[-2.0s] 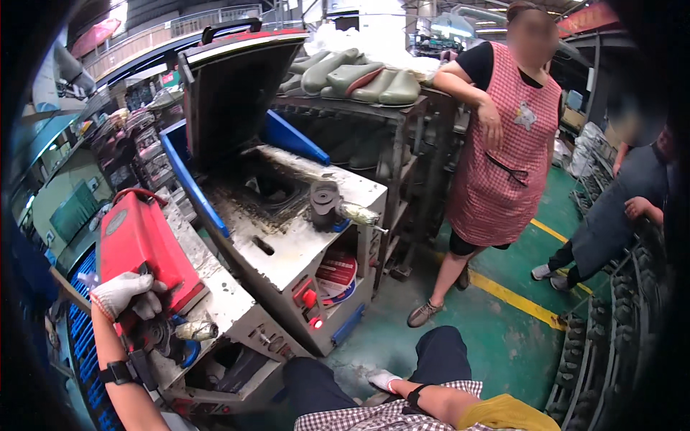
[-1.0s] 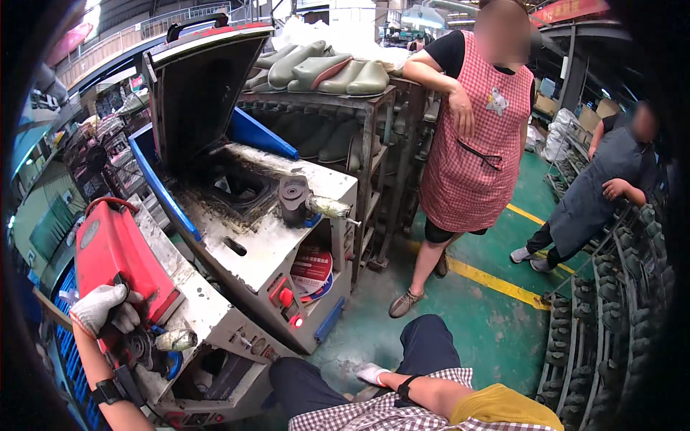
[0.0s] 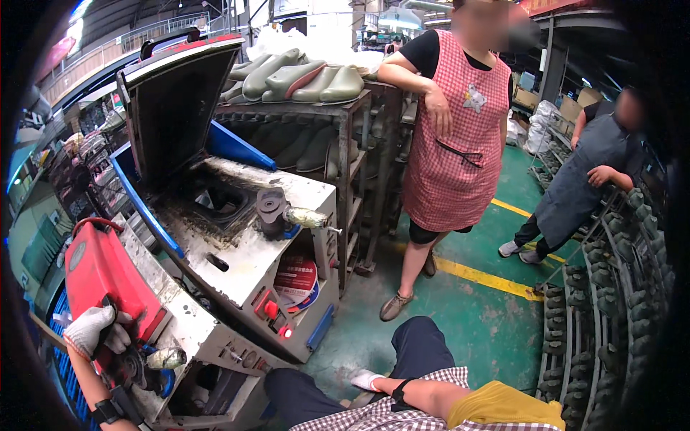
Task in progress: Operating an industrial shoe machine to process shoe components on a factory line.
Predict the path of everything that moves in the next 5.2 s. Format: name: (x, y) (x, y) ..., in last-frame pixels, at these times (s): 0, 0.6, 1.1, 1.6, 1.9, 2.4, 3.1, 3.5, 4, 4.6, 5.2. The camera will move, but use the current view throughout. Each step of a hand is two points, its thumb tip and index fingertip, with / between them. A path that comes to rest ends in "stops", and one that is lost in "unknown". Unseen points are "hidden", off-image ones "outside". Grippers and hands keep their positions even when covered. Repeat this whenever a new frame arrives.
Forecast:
right hand: (347, 382)/(345, 381) (349, 384)/(347, 381) (350, 384)/(349, 381) (348, 384)/(348, 380) (348, 384)/(347, 381) (349, 383)/(348, 381) (346, 382)/(345, 381) (345, 383)/(344, 380) (348, 384)/(346, 380) (348, 383)/(347, 381) (312, 356)/(306, 350)

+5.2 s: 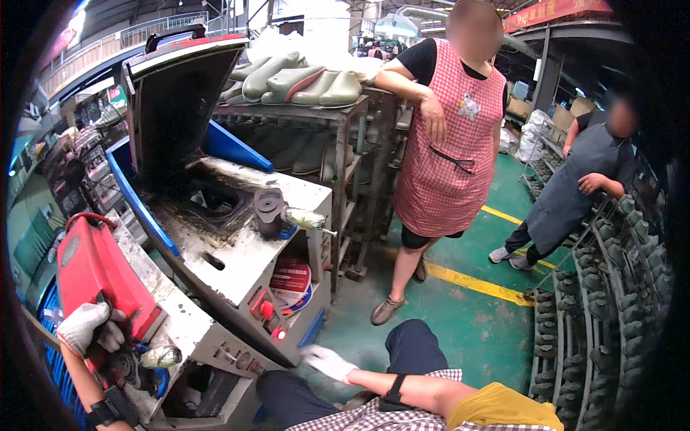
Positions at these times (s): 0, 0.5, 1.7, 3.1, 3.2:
locking lever with tape-wrapped handle: (155, 357) hidden (162, 370) stops
right hand: (305, 358)/(299, 352) (145, 360)/(139, 348) (150, 364)/(140, 367) stops

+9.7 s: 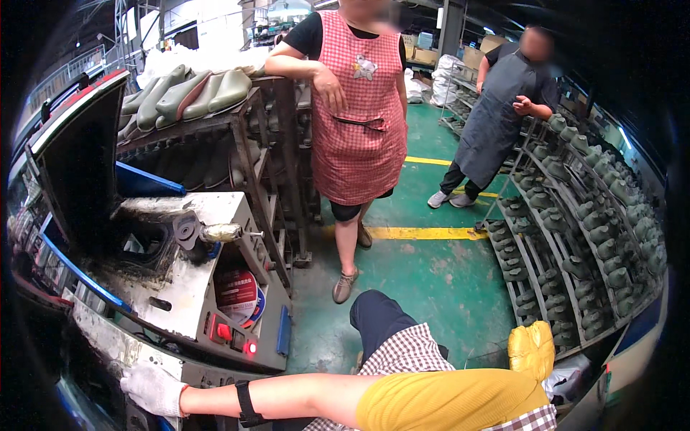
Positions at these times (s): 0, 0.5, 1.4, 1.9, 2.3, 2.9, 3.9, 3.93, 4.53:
red machine lid with black handle: (38, 302) (38, 302) (38, 302) hidden (36, 312) (56, 312) (97, 359) (97, 361) (83, 363)
locking lever with tape-wrapped handle: outside outside outside outside outside outside (164, 409) (166, 409) (150, 414)
right hand: (138, 395)/(140, 390) (134, 390)/(140, 390) (138, 393)/(130, 388) (151, 398)/(139, 396) (108, 424)/(82, 394) (105, 411)/(81, 387) (182, 389)/(169, 403) (189, 378)/(173, 390) (274, 424)/(280, 429)

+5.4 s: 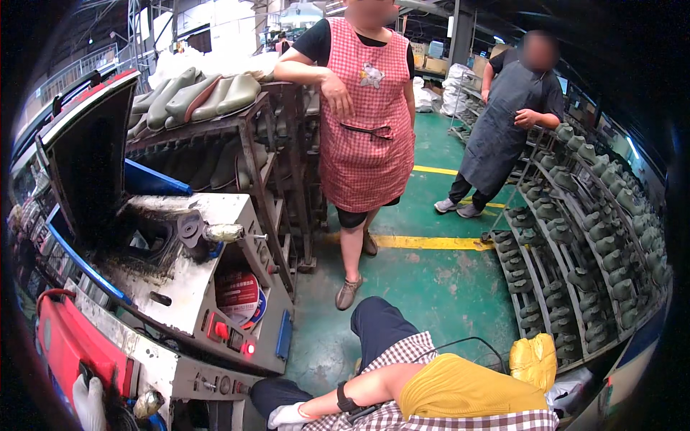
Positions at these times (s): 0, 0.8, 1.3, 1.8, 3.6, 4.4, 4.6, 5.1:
red machine lid with black handle: (80, 350) (79, 361) (75, 351) (77, 352) (78, 354) (79, 375) (73, 367) (76, 353)
locking lever with tape-wrapped handle: (143, 405) (143, 405) (143, 405) (143, 405) (143, 405) (149, 411) (148, 414) (144, 419)
left hand: (91, 380)/(95, 385) (105, 383)/(104, 385) (97, 383)/(96, 388) (96, 383)/(96, 385) (96, 382)/(96, 387) (102, 377)/(103, 385) (103, 379)/(107, 388) (96, 379)/(108, 394)
right hand: (268, 425)/outside (152, 416)/(153, 409) (139, 411)/(143, 399) (141, 413)/(142, 400) (443, 142)/(437, 126) (143, 409)/(133, 400) (140, 412)/(127, 399) (149, 419)/(127, 418)

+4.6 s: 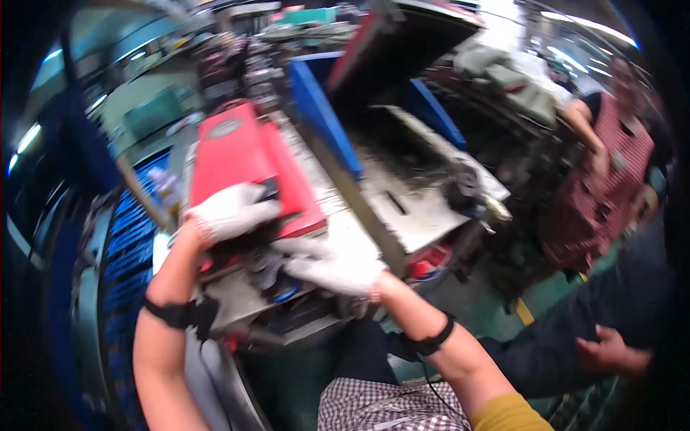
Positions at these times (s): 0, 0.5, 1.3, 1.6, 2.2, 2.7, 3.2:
red machine lid with black handle: (246, 172) (265, 168) (263, 167) (264, 167) (265, 168) (264, 169) (259, 170)
locking lever with tape-wrapped handle: (278, 265) (265, 264) (263, 268) (264, 269) (262, 270) (261, 272) (269, 272)
left hand: (277, 208)/(262, 216) (263, 202)/(257, 220) (262, 196)/(255, 214) (262, 197)/(254, 215) (261, 197)/(253, 215) (262, 197)/(252, 216) (265, 203)/(256, 218)
right hand: (289, 264)/(279, 241) (286, 274)/(256, 252) (284, 272)/(254, 251) stops

